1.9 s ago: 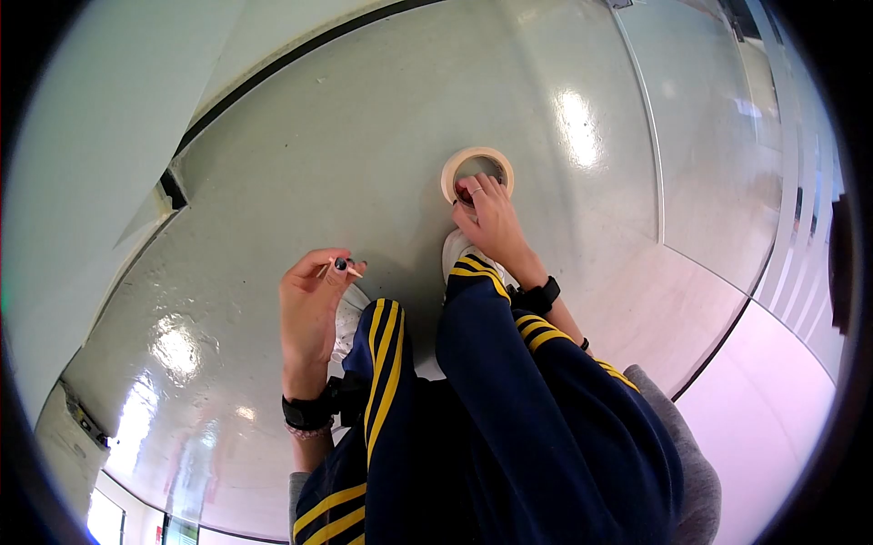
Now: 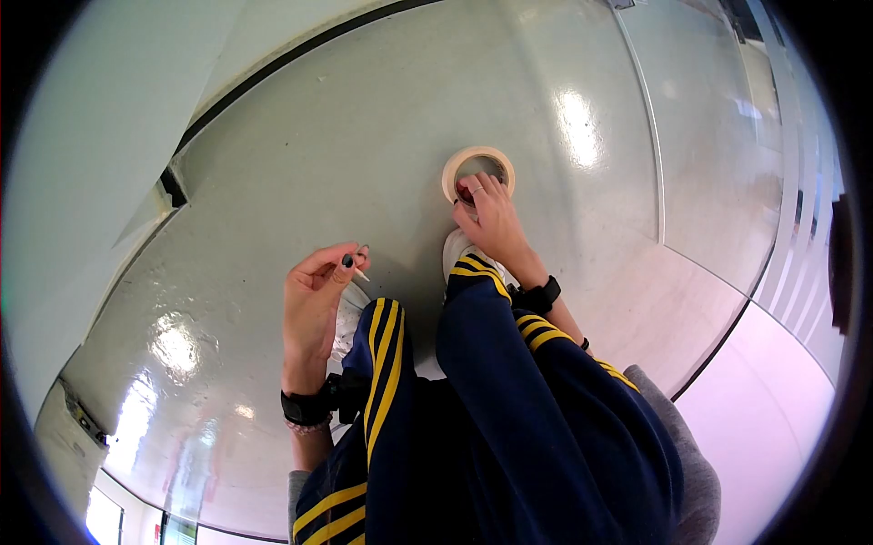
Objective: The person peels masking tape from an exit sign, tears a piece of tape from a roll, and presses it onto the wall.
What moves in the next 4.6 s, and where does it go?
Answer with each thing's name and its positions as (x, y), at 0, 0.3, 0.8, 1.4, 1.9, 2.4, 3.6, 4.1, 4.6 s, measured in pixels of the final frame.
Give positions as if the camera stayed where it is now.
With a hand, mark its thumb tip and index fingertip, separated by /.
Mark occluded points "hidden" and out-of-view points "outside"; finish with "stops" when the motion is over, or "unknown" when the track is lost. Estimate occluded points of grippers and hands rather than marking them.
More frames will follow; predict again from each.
small rolled-up piece of masking tape: (357, 271) (374, 282) (373, 280) (384, 265) (391, 248) (401, 238) (428, 226) (420, 242) (423, 229)
left hand: (348, 259)/(352, 243) (368, 268)/(364, 259) (373, 265)/(364, 242) (375, 256)/(381, 234) (377, 248)/(390, 228) (321, 236)/(332, 230) (354, 262)/(354, 256) stops

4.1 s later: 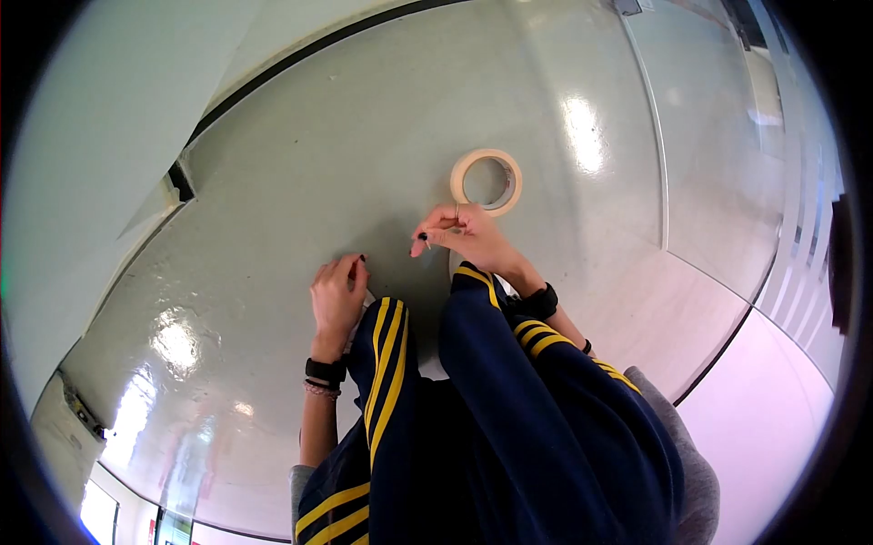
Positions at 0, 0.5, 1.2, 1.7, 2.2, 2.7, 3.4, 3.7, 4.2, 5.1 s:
small rolled-up piece of masking tape: (428, 241) (431, 229) (443, 213) (448, 211) (434, 216) (431, 219) (436, 211) (440, 207) (434, 206) (409, 127)
right hand: (426, 227)/(421, 232) (429, 216)/(421, 227) (439, 202)/(433, 208) (449, 198)/(434, 195) (437, 216)/(421, 204) (436, 216)/(425, 211) (435, 211)/(426, 189) (434, 213)/(429, 189) (437, 204)/(432, 197) (415, 126)/(407, 116)

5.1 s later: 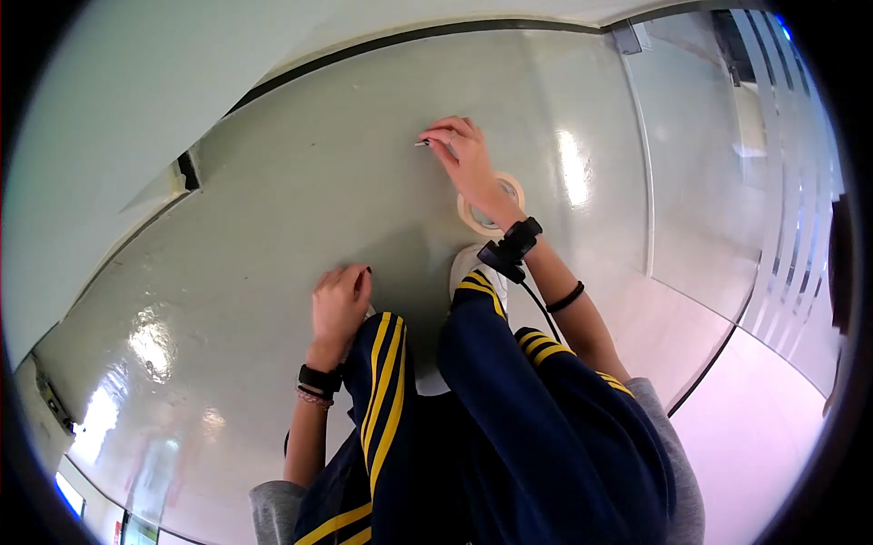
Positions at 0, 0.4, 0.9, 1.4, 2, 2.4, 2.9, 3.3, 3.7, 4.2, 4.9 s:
small rolled-up piece of masking tape: (426, 143) (425, 144) (426, 143) (423, 137) (420, 130) (425, 146) (427, 151) (429, 157) (428, 152) (431, 158) (388, 166)
right hand: (431, 143)/(425, 132) (435, 167)/(434, 131) (418, 190)/(426, 141) (402, 167)/(420, 117) (400, 162)/(422, 114) (416, 192)/(431, 143) (425, 182)/(438, 133) (420, 202)/(435, 154) (420, 187)/(433, 137) (427, 192)/(437, 153) (390, 211)/(393, 161)

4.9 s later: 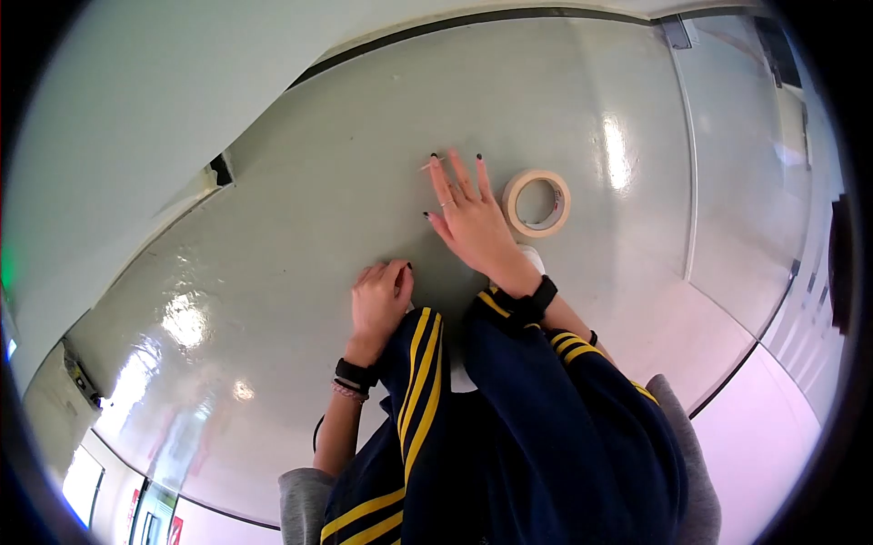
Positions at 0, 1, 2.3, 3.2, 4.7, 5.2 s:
small rolled-up piece of masking tape: (431, 162) hidden (433, 172) (432, 164) (438, 160) (488, 118)
right hand: (432, 208)/(437, 158) (411, 192)/(422, 136) (434, 222)/(443, 166) (428, 214)/(442, 163) (452, 157)/(450, 152) (501, 121)/(497, 110)

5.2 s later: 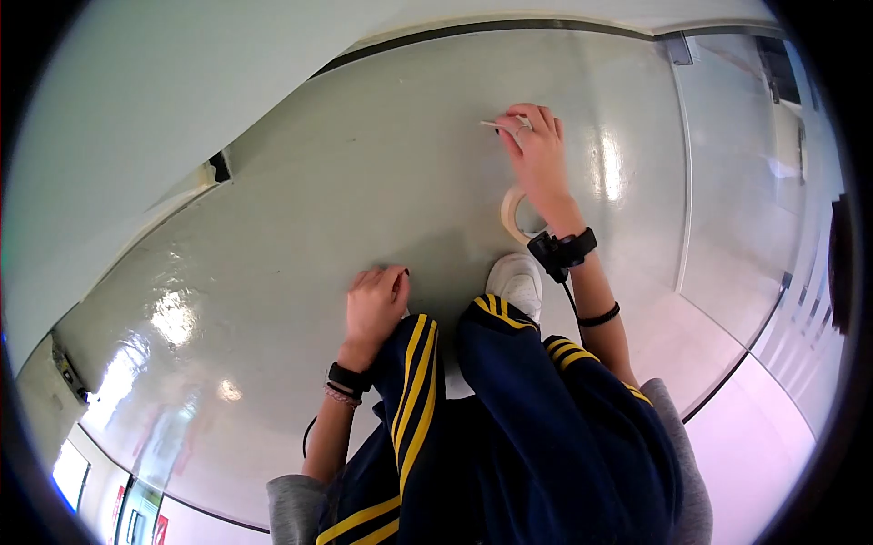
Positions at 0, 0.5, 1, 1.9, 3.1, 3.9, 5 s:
beige masking tape roll: (532, 214) (532, 214) (532, 214) (532, 214) (532, 214) (537, 213) (528, 351)
small rolled-up piece of masking tape: (491, 125) (492, 122) (495, 126) (500, 133) (454, 151) (340, 283) (340, 283)
left hand: (401, 274)/(402, 270) (404, 275)/(403, 269) (403, 274)/(403, 269) (403, 275)/(403, 269) (403, 274)/(404, 269) (404, 273)/(403, 268) (504, 373)/(517, 377)
right hand: (505, 129)/(502, 119) (481, 158)/(492, 118) (471, 146)/(491, 106) (496, 143)/(504, 111) (463, 155)/(468, 145) (552, 245)/(551, 236) (569, 276)/(549, 292)

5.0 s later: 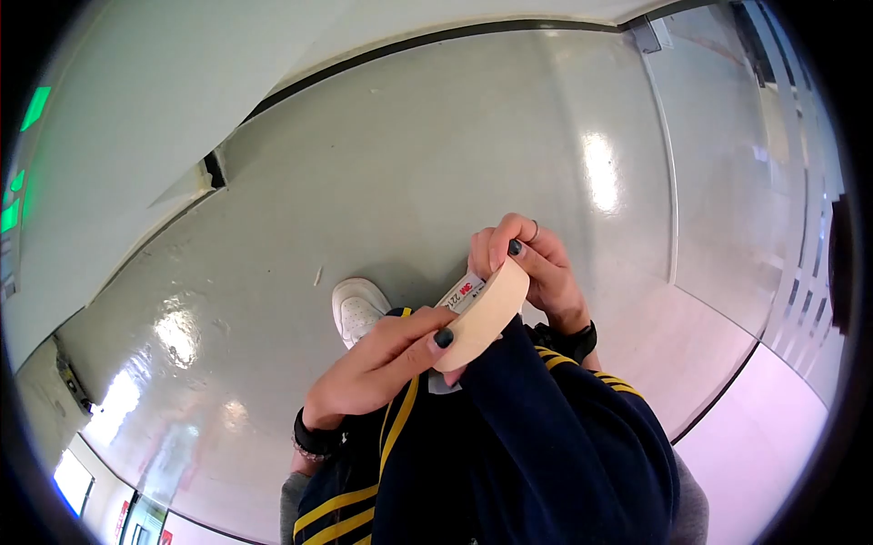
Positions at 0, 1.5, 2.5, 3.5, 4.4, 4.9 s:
beige masking tape roll: (477, 316) (443, 256) (446, 264) (431, 269) (425, 267) (406, 268)
left hand: (445, 332)/(468, 344) (393, 257)/(383, 262) (394, 262)/(387, 268) (398, 286)/(368, 296) (383, 275)/(382, 268) (344, 261)/(351, 256)
right hand: (515, 239)/(495, 256) (464, 257)/(455, 241) (459, 264)/(453, 249) (435, 285)/(426, 258) (440, 278)/(417, 257) (443, 306)/(400, 235)

